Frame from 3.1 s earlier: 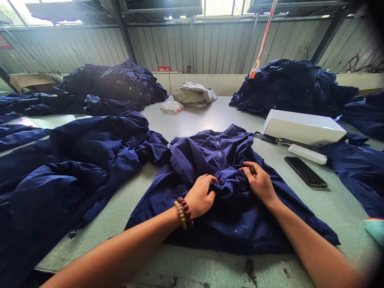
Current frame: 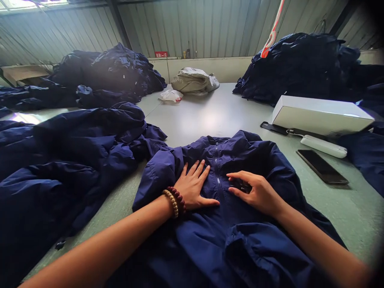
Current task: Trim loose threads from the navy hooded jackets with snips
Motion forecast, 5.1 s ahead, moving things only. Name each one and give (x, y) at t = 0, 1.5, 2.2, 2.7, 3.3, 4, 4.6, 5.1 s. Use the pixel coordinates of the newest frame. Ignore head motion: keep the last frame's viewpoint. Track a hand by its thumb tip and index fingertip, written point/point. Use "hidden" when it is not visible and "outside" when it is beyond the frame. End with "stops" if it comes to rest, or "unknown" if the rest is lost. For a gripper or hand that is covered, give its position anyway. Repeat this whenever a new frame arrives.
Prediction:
navy hooded jacket: (225, 220) (231, 217) (230, 222) (229, 223) (240, 273) (235, 242) (234, 229) (233, 229)
black thread snips: (241, 186) (253, 178) (252, 179) (255, 176) outside hidden hidden hidden
left hand: (221, 205)/(211, 167) (216, 189)/(215, 172) (215, 190)/(211, 171) (213, 181)/(210, 167) (216, 278)/(217, 230) (233, 196)/(223, 178) (234, 195)/(227, 179) (231, 187)/(229, 179)
right hand: (230, 188)/(225, 177) (240, 175)/(240, 169) (241, 175)/(240, 170) (243, 173)/(240, 169) (278, 267)/(268, 240) (243, 166)/(238, 166) (244, 166)/(240, 167) (237, 173)/(236, 174)

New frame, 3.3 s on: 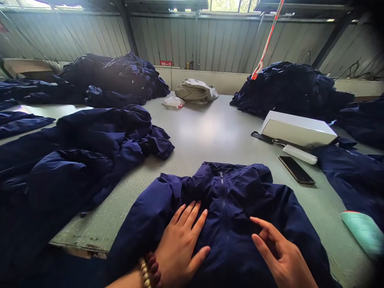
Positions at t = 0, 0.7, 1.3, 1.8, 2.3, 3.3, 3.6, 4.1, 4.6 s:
navy hooded jacket: (225, 240) (223, 220) (223, 209) (222, 209) (222, 211) (222, 213) (222, 212) (222, 210) (223, 214)
left hand: (207, 244)/(209, 209) (224, 186)/(216, 173) (224, 185)/(219, 173) (223, 179)/(222, 173) (221, 172)/(222, 172) (220, 166)/(220, 168) (207, 150)/(206, 155) (215, 162)/(218, 156) (221, 172)/(217, 160)
right hand: (252, 232)/(248, 217) (233, 162)/(229, 163) (233, 162)/(231, 164) (228, 167)/(227, 169) (226, 171)/(227, 173) (221, 180)/(224, 184) (224, 175)/(226, 180) (224, 174)/(225, 178) (243, 164)/(251, 160)

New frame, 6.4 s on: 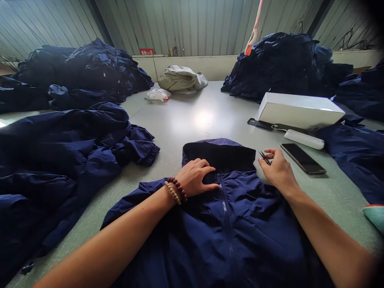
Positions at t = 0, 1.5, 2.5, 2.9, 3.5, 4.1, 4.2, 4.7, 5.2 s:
navy hooded jacket: (225, 224) (221, 223) (223, 231) (223, 236) (218, 238) (221, 240) (220, 238) (218, 234) (217, 231)
black thread snips: (265, 158) (272, 171) stops
left hand: (220, 188)/(216, 170) (213, 174)/(211, 181) (210, 201)/(214, 195) (211, 202)/(212, 191) (205, 189)/(211, 191) (210, 197)/(215, 191) (210, 199)/(215, 191) (212, 206)/(214, 190) (210, 202)/(212, 187)
right hand: (260, 159)/(264, 152) (233, 174)/(233, 182) (229, 191)/(244, 193) (229, 206)/(230, 195) (228, 195)/(222, 181) (226, 197)/(226, 195) (226, 199)/(226, 195) (225, 193)/(220, 184) (220, 200)/(215, 185)

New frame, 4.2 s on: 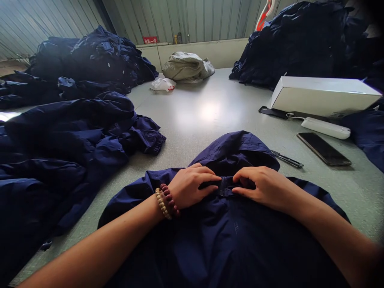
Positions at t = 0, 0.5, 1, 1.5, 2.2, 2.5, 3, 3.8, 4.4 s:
black thread snips: (287, 160) (287, 160) (287, 160) (287, 160) (282, 157) (280, 156) (278, 155) (246, 175) (246, 178)
left hand: (218, 188)/(222, 181) (220, 195)/(221, 179) (217, 192)/(219, 176) (220, 188)/(217, 182) (222, 183)/(219, 179) (222, 182)/(219, 179) (222, 180)/(218, 178) (221, 184)/(219, 180) (222, 184)/(220, 179)
right hand: (234, 189)/(234, 185) (233, 183)/(228, 173) (228, 190)/(223, 174) (230, 184)/(225, 182) (277, 142)/(272, 140) (279, 159)/(279, 161) (278, 156)/(284, 156) (241, 177)/(237, 174) (239, 181)/(237, 179)

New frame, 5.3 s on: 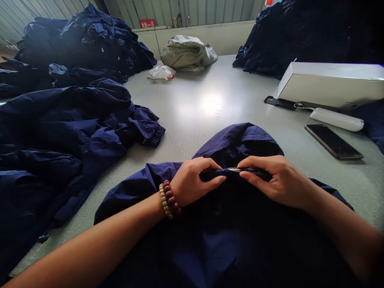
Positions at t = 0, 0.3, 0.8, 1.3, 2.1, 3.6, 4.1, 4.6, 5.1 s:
black thread snips: (247, 171) (248, 171) (250, 167) (253, 160) (271, 146) (289, 134) (308, 129) (299, 132) (296, 134)
left hand: (225, 178)/(222, 172) (224, 178)/(222, 172) (224, 178)/(222, 172) (225, 176)/(223, 171) (227, 180)/(224, 173) (181, 136)/(180, 137) (190, 146)/(180, 143) (178, 142)/(179, 147) (178, 142)/(182, 145)
right hand: (242, 175)/(239, 172) (242, 174)/(239, 172) (245, 169)/(242, 168) (247, 162)/(241, 159) (258, 145)/(260, 158) (264, 150)/(276, 144) (279, 134)/(293, 137) (276, 136)/(284, 139) (274, 139)/(280, 140)

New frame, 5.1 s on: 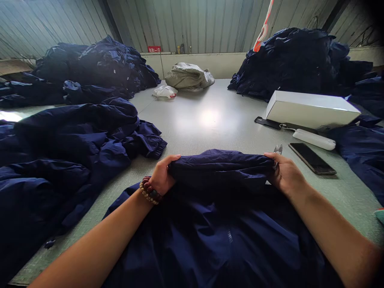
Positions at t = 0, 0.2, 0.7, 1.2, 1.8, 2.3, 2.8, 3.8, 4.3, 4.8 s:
navy hooded jacket: (227, 226) (226, 226) (226, 227) (226, 227) (220, 228) (223, 231) (223, 236) (225, 239) (224, 239) (225, 243)
black thread snips: (278, 152) (278, 154) (277, 155) (282, 153) (266, 177) (250, 202) (245, 195) (247, 193) (246, 196) (242, 208)
left hand: (181, 156)/(184, 159) (182, 156)/(184, 159) (184, 156)/(186, 161) (193, 163)/(192, 168) (208, 174)/(202, 188) (214, 180)/(198, 197) (220, 186)/(206, 205) (222, 189)/(217, 206) (224, 196)/(228, 189) (225, 196)/(227, 197)
right hand: (262, 155)/(268, 156) (260, 157)/(265, 157) (260, 157)/(266, 157) (263, 157)/(272, 157) (256, 180)/(256, 178) (231, 192)/(233, 192) (230, 193)/(230, 192) (234, 193)/(236, 195) (230, 196)/(231, 196) (227, 206)/(226, 204)

